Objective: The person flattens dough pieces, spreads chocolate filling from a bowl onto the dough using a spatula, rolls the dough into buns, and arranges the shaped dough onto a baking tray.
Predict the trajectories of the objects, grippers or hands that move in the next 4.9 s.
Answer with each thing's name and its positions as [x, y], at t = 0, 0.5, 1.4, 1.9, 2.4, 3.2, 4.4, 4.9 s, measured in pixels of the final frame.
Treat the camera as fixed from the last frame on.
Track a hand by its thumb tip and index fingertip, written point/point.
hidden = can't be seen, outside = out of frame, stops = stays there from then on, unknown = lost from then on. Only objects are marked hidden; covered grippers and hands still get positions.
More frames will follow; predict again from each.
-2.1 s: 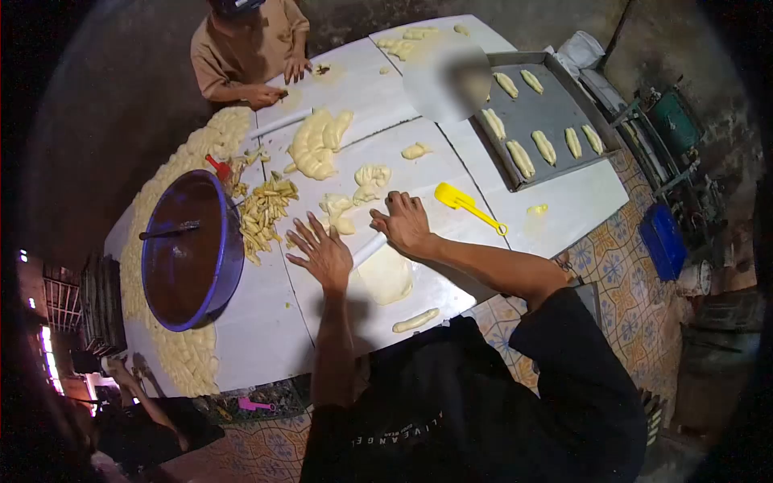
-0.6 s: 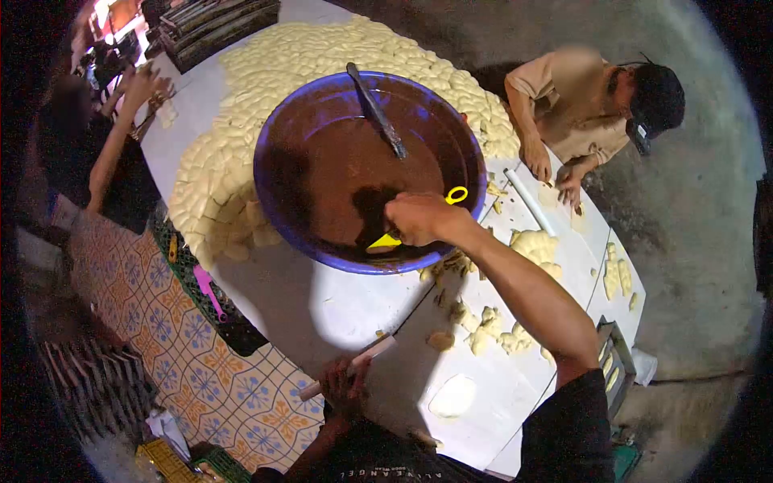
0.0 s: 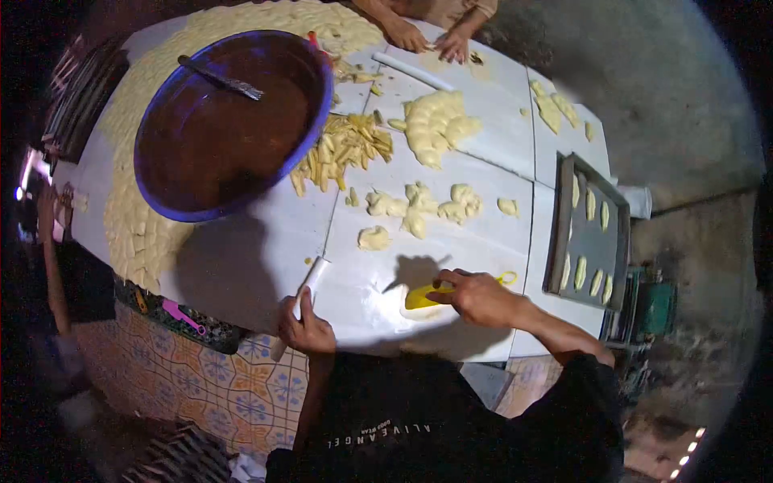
yellow plastic scoop spatula: [444, 291] [447, 307] [482, 294] [499, 287] stops
dough piece for a filled roll: [422, 303] [422, 303] [422, 303] [422, 303] [423, 296] [424, 284] [424, 342] [418, 317]
rolled dough log: [419, 348] [419, 348] [419, 348] [419, 348] [419, 348] [419, 348] [419, 350] [410, 322]
small banana slice: hidden hidden hidden [429, 289] [425, 304] hidden hidden hidden
left hand: [306, 310]/[304, 286] [307, 305]/[305, 283] [308, 308]/[302, 284] [385, 291]/[392, 277] [419, 318]/[421, 311] [411, 294]/[412, 283] [411, 354]/[427, 333] [356, 325]/[347, 303]
right hand: [458, 299]/[429, 290] [453, 330]/[453, 312] [342, 216]/[339, 207] [424, 281]/[416, 274] [439, 314]/[437, 306] [442, 291]/[447, 276] [441, 354]/[442, 333] [416, 333]/[419, 307]

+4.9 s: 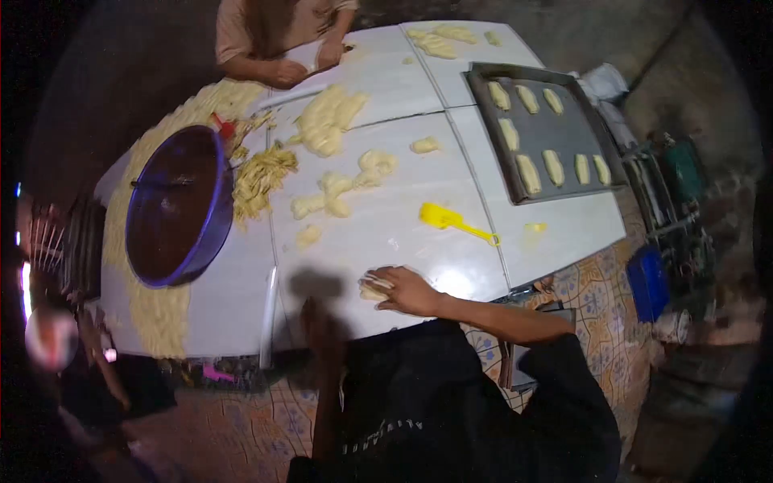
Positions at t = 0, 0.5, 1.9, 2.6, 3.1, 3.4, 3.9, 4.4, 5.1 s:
white rolling pin: [268, 318] [268, 318] [268, 318] [268, 318] [358, 291] [372, 258] [355, 231] [376, 284] [345, 231]
yellow plastic scoop spatula: [454, 222] [454, 222] [454, 222] [454, 222] [454, 222] [454, 222] [454, 222] [454, 222] [440, 211]
dough piece for a filled roll: [376, 286] [480, 176] [539, 127] stops
rolled dough log: [373, 295] [474, 180] [534, 130] stops
dough piece for a filled roll: [309, 235] [309, 235] [343, 275] [373, 268] [375, 262] stops
left hand: [329, 317]/[315, 301] [337, 319]/[311, 307] [338, 283]/[334, 272] [395, 297]/[364, 258] [348, 301]/[344, 283] [358, 245]/[342, 221] [328, 227]/[323, 213] [352, 292]/[344, 273] [372, 228]/[369, 193]
right hand: [379, 303]/[366, 276] [488, 171]/[478, 169] [340, 281]/[325, 262] [394, 286]/[385, 263] [394, 285]/[385, 261] [387, 242]/[383, 229] [389, 224]/[386, 210] [410, 278]/[405, 260] [436, 209]/[440, 195]

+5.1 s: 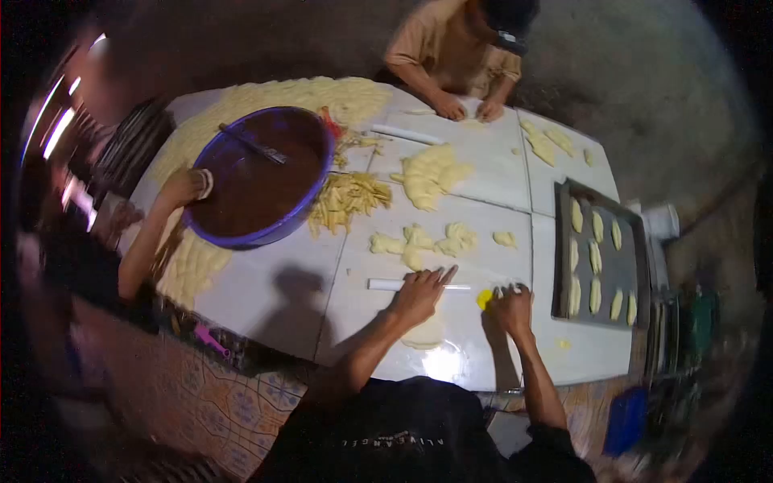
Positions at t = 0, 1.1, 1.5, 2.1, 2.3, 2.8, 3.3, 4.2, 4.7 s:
white rolling pin: [417, 286] [277, 337] [281, 337] [290, 338] [289, 343] [288, 347] [287, 341] [294, 328] [294, 328]
yellow plastic scoop spatula: [493, 299] [306, 201] [315, 201] [440, 334] [449, 341] [513, 314] stops
small banana slice: hidden hidden hidden hidden hidden hidden hidden [421, 308] [423, 327]
left hand: [435, 291]/[447, 261] [302, 325]/[286, 311] [302, 320]/[286, 311] [304, 327]/[293, 304] [300, 329]/[290, 310] [306, 335]/[292, 310] [304, 333]/[290, 310] [399, 311]/[409, 298] [413, 341]/[419, 334]
right hand: [492, 298]/[499, 287] [287, 201]/[285, 199] [299, 194]/[291, 198] [441, 346]/[432, 327] [446, 357]/[447, 338] [426, 266]/[426, 256] [375, 193]/[375, 192] [430, 316]/[422, 305] [431, 345]/[427, 334]

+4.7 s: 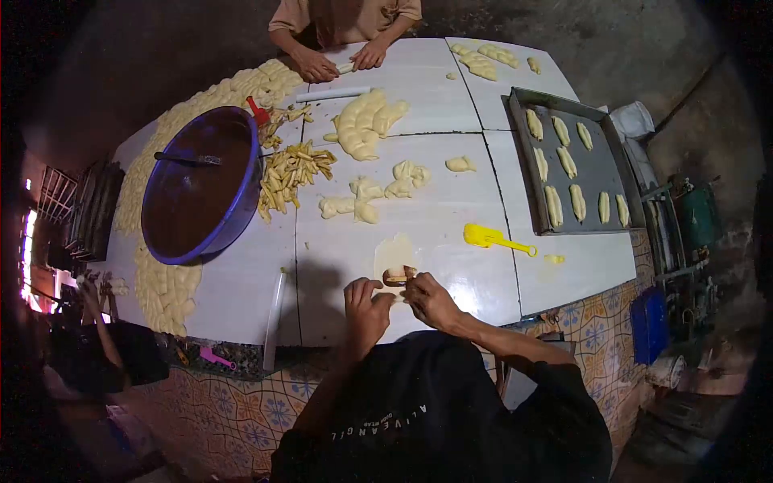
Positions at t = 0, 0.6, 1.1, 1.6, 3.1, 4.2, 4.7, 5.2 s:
dough piece for a filled roll: [395, 269] [395, 261] [391, 242] [392, 235] [402, 324] stops
dough piece for a filled roll: [400, 188] [400, 188] [400, 188] [400, 188] [400, 188] [388, 273] [384, 275] [396, 267]
left hand: [390, 297]/[392, 287] [384, 275]/[386, 260] [372, 209]/[348, 190] [369, 221]/[345, 200] [329, 315]/[319, 307] [375, 264]/[380, 253] [381, 278]/[353, 241] [372, 270]/[354, 241]
right hand: [411, 296]/[402, 285] [412, 269]/[408, 259] [401, 202]/[411, 181] [414, 204]/[417, 184] [388, 297]/[367, 276] [395, 276]/[385, 246] [394, 274]/[389, 255] [405, 274]/[411, 246]

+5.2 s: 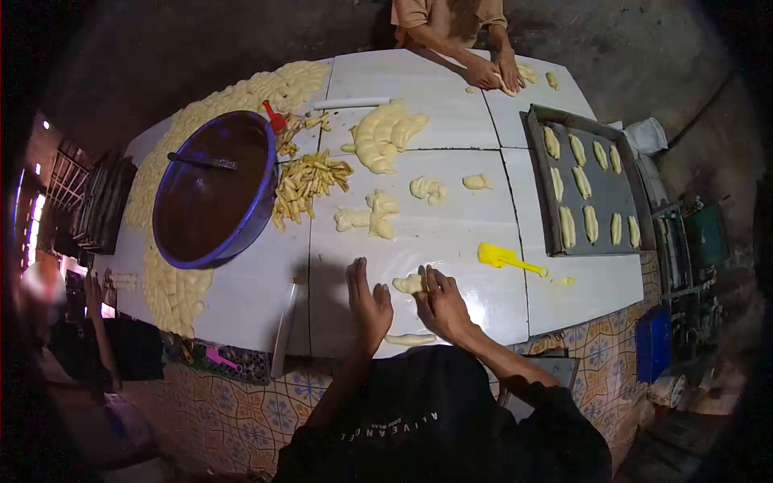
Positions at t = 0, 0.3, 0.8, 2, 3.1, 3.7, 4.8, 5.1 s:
white rolling pin: [285, 330] [285, 330] [293, 332] [389, 245] [293, 302] [292, 298] [287, 299] [285, 302]
yellow plastic scoop spatula: [507, 258] [507, 258] [507, 258] [507, 258] [502, 256] [224, 225] [437, 291] [458, 303]
left hand: [385, 287]/[369, 257] [424, 310]/[409, 273] [304, 324]/[295, 314] [365, 199]/[348, 181] [295, 332]/[276, 320] [295, 326]/[275, 316] [290, 324]/[276, 311] [289, 325]/[274, 313]
right hand: [418, 292]/[425, 264] [424, 299]/[421, 276] [425, 302]/[423, 273] [421, 228]/[422, 212] [491, 259]/[498, 253] [220, 227]/[222, 226] [440, 300]/[417, 286] [454, 314]/[448, 295]

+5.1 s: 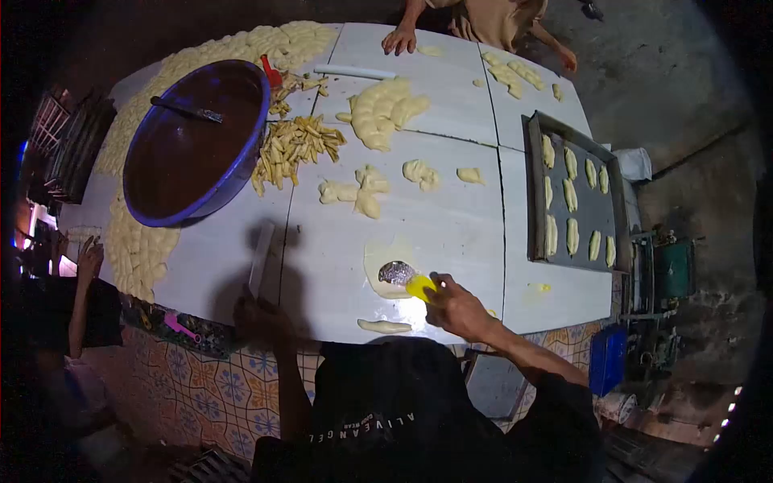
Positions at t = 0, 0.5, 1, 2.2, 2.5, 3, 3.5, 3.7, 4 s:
yellow plastic scoop spatula: [435, 293] [490, 231] stops
dough piece for a filled roll: [390, 268] [390, 268] [390, 268] [388, 270] [391, 267] [388, 264] [381, 236] [382, 236] [386, 282]
small banana slice: hidden hidden [326, 148] [392, 277] hidden hidden hidden hidden hidden
left hand: [257, 298]/[242, 284] [261, 299]/[246, 285] [257, 293]/[243, 282] [389, 298]/[389, 289] [378, 269]/[381, 261] [376, 275]/[372, 260] [364, 210]/[347, 185] [375, 241]/[372, 212] [372, 279]/[377, 255]
right hand: [434, 305]/[429, 285] [385, 191]/[383, 184] [329, 151]/[329, 146] [409, 292]/[403, 285] [408, 264]/[400, 256] [407, 271]/[408, 253] [404, 208]/[409, 189] [401, 232]/[398, 217] [412, 278]/[402, 263]

